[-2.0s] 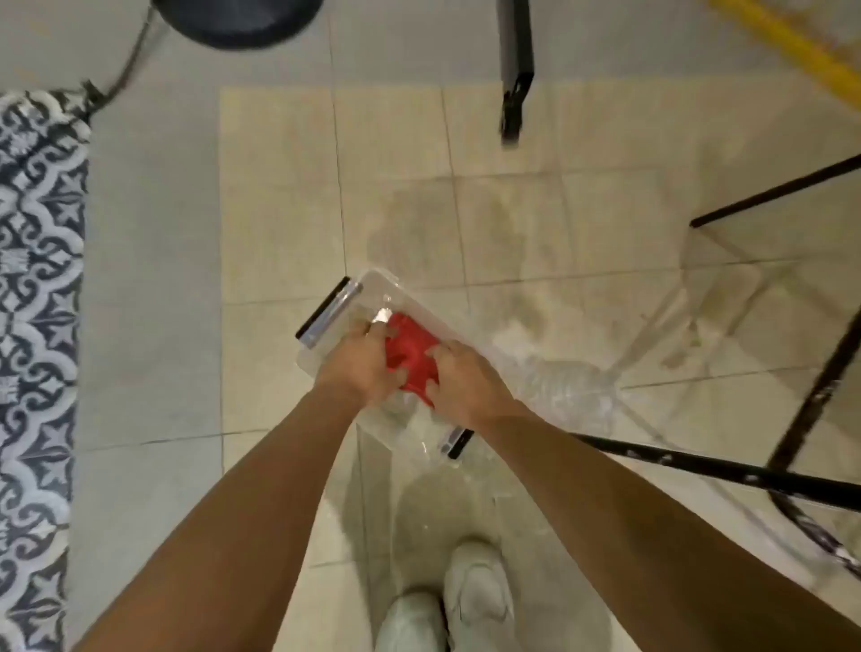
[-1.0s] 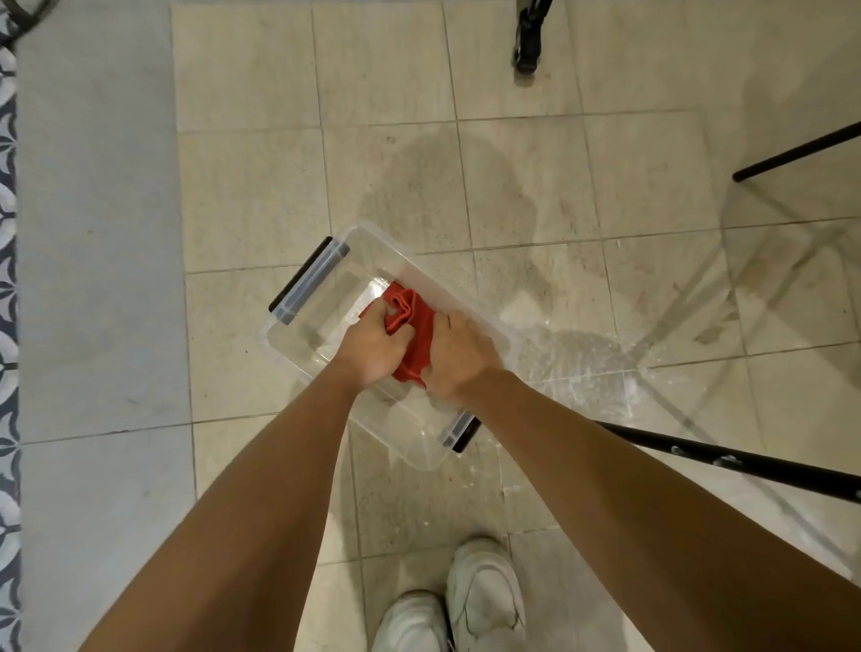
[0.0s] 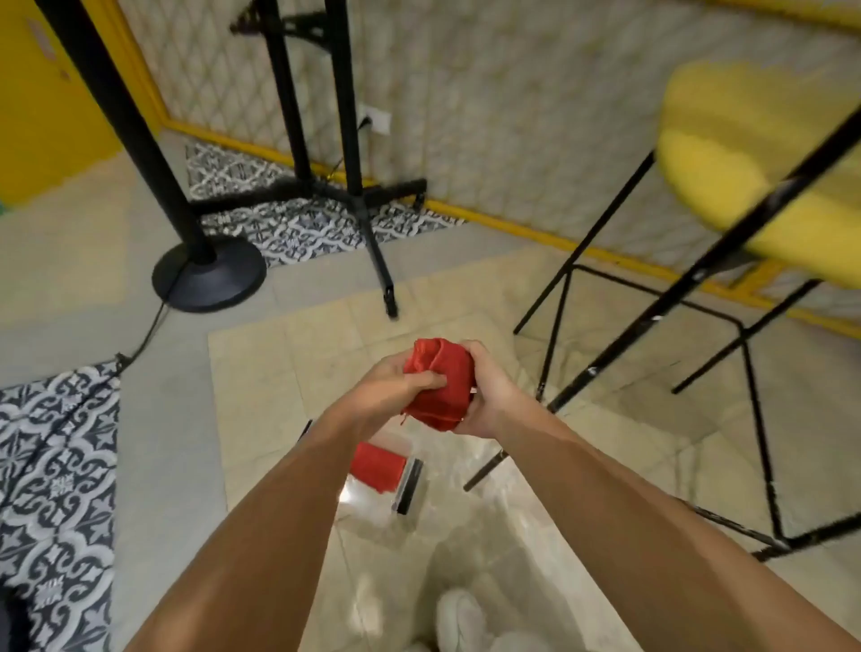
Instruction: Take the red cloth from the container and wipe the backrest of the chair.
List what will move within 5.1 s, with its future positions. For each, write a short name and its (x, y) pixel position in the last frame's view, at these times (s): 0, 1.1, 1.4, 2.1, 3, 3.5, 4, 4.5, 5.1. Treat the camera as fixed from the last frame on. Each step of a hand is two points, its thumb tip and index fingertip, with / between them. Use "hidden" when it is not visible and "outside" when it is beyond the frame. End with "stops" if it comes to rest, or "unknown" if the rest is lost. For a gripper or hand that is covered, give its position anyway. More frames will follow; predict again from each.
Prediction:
red cloth: (440, 383) hidden outside hidden outside outside outside outside outside
left hand: (448, 381)/(455, 361) outside outside outside outside outside outside outside outside

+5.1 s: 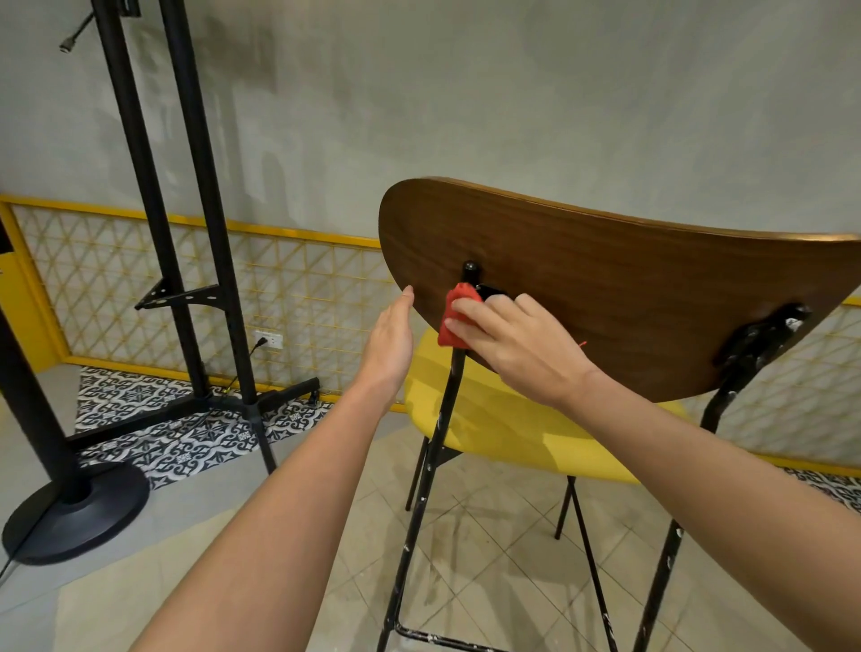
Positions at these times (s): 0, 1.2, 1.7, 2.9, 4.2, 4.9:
red cloth: (459, 315) (468, 335) (448, 337) (452, 383) (465, 320) (468, 332)
left hand: (407, 287)/(411, 282) (422, 313)/(422, 300) (419, 317)/(427, 306) (413, 359)/(421, 361) (433, 293)/(434, 276) (432, 300)/(435, 284)
right hand: (486, 346)/(457, 316) (499, 363)/(466, 332) (470, 362)/(445, 335) (480, 410)/(449, 386) (496, 351)/(464, 321) (502, 359)/(472, 332)

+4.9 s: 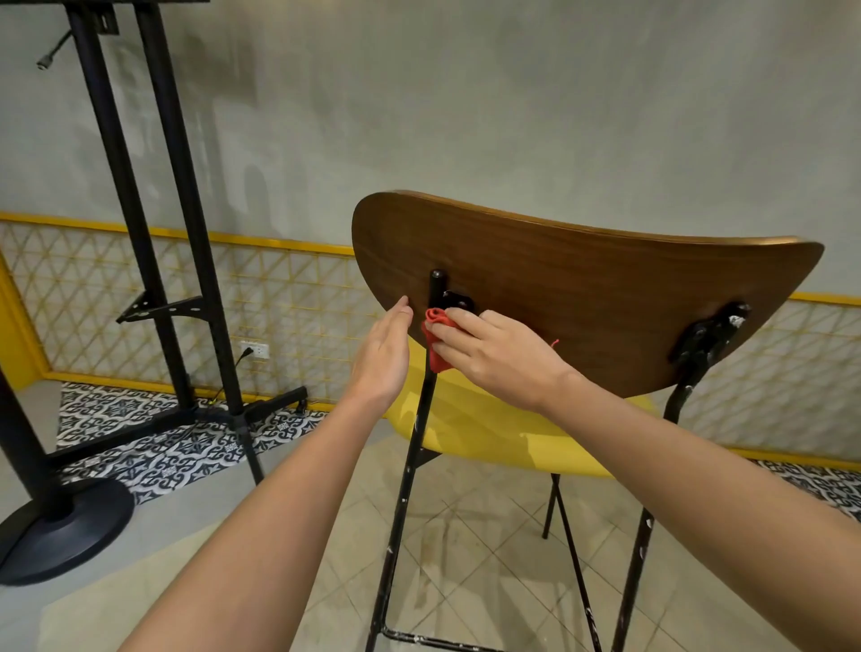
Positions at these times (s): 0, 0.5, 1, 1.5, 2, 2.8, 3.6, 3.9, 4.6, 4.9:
red cloth: (439, 336) (426, 344) (426, 373) (423, 391) (418, 400) (418, 416) (418, 405) (422, 420) (440, 412) (421, 397)
left hand: (402, 307)/(407, 292) (405, 340)/(395, 313) (391, 387)/(400, 362) (392, 437)/(401, 395) (393, 439)/(400, 399) (394, 448)/(399, 399) (390, 449)/(395, 398) (401, 437)/(398, 399) stops
right hand: (472, 361)/(442, 336) (450, 364)/(428, 344) (442, 390)/(429, 385) (440, 400)/(420, 390) (446, 416)/(419, 398) (447, 441)/(417, 420) (440, 422)/(422, 408) (450, 441)/(424, 423) (471, 446)/(435, 407) (454, 424)/(419, 396)

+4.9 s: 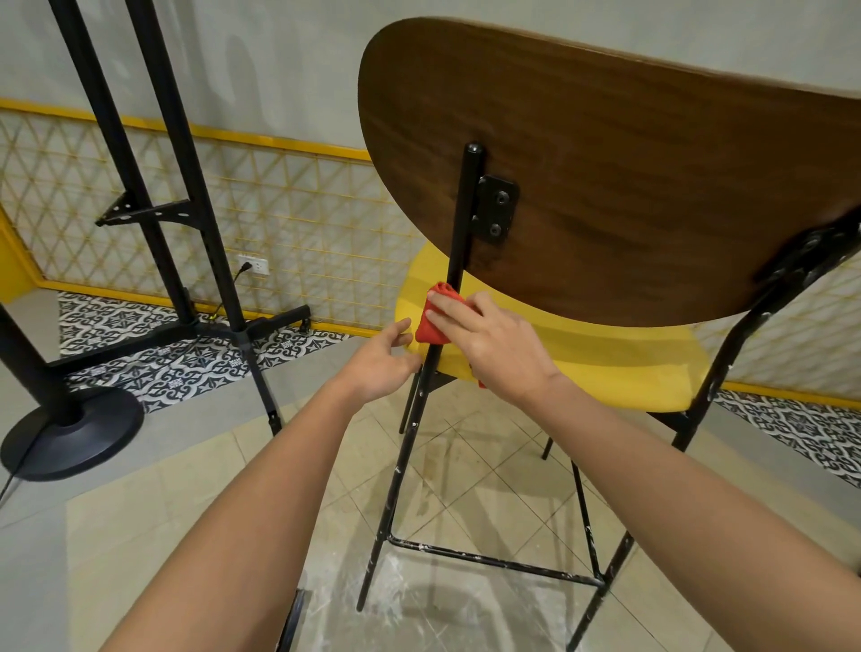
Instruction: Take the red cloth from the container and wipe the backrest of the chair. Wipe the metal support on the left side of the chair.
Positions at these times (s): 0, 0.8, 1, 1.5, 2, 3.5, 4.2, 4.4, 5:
red cloth: (440, 315) (430, 360) (436, 327) (437, 339) (415, 398) (421, 386) (414, 421) (399, 419) (419, 421)
left hand: (417, 355)/(411, 317) (415, 367)/(410, 320) (411, 352)/(406, 311) (422, 339)/(417, 301) (394, 335)/(413, 350) (423, 350)/(422, 349) (420, 389)/(410, 385) (398, 385)/(392, 383) (418, 385)/(414, 384)
right hand: (476, 346)/(438, 314) (448, 364)/(423, 353) (474, 354)/(439, 329) (465, 357)/(427, 329) (402, 366)/(399, 339) (459, 413)/(461, 338) stops

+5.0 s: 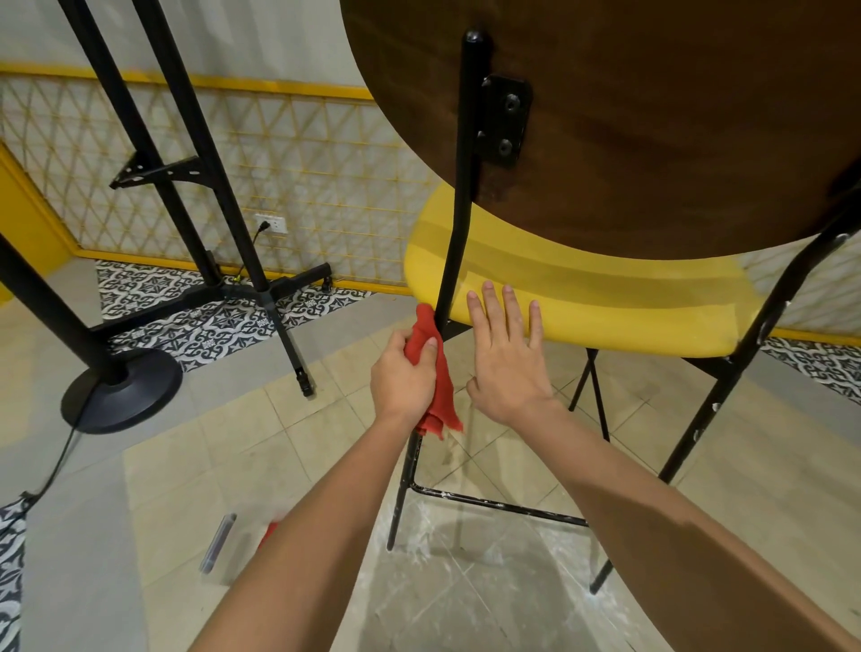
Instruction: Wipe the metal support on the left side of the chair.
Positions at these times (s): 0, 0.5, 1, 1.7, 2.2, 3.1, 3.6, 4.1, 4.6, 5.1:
red cloth: (432, 371) (435, 349) (439, 370) (452, 362) (429, 347) (439, 344) (432, 349) (428, 368) (432, 364) (420, 360)
left hand: (429, 335)/(425, 334) (440, 320)/(426, 321) (439, 335)/(424, 338) (388, 357)/(420, 355) (384, 357)/(396, 355) (369, 362)/(374, 359) (381, 363)/(387, 361) (377, 365)/(384, 364) (380, 362)/(385, 362) (385, 355)/(390, 355)
right hand: (470, 362)/(477, 285) (473, 367)/(478, 285) (479, 359)/(475, 296) (450, 361)/(447, 324) (465, 371)/(422, 345) (456, 355)/(426, 343) (450, 357)/(420, 344) (446, 381)/(417, 368) (456, 378)/(419, 362) (449, 376)/(411, 349)

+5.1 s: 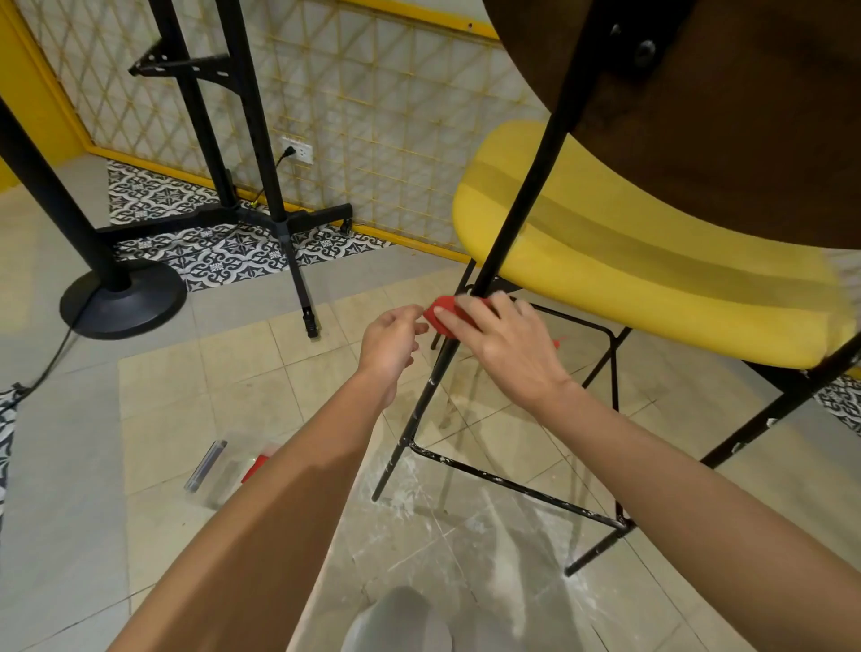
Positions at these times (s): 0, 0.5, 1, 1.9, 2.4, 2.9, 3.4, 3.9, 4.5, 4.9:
red cloth: (455, 316) (457, 324) (451, 358) (440, 368) (436, 371) (439, 368) (435, 367) (403, 432) (386, 423) (407, 439)
left hand: (415, 304)/(419, 306) (395, 315)/(399, 317) (407, 355)/(415, 352) (401, 358)/(412, 360) (389, 352)/(403, 353) (388, 355)/(400, 356) (382, 359)/(393, 364) (405, 397)/(399, 405) (381, 396)/(372, 391) (404, 418)/(403, 413)
right hand: (483, 339)/(447, 302) (486, 359)/(450, 320) (479, 388)/(440, 355) (457, 392)/(427, 367) (451, 403)/(426, 375) (454, 396)/(426, 368) (445, 390)/(421, 369) (409, 430)/(406, 389) (453, 409)/(452, 384) (447, 407)/(438, 389)

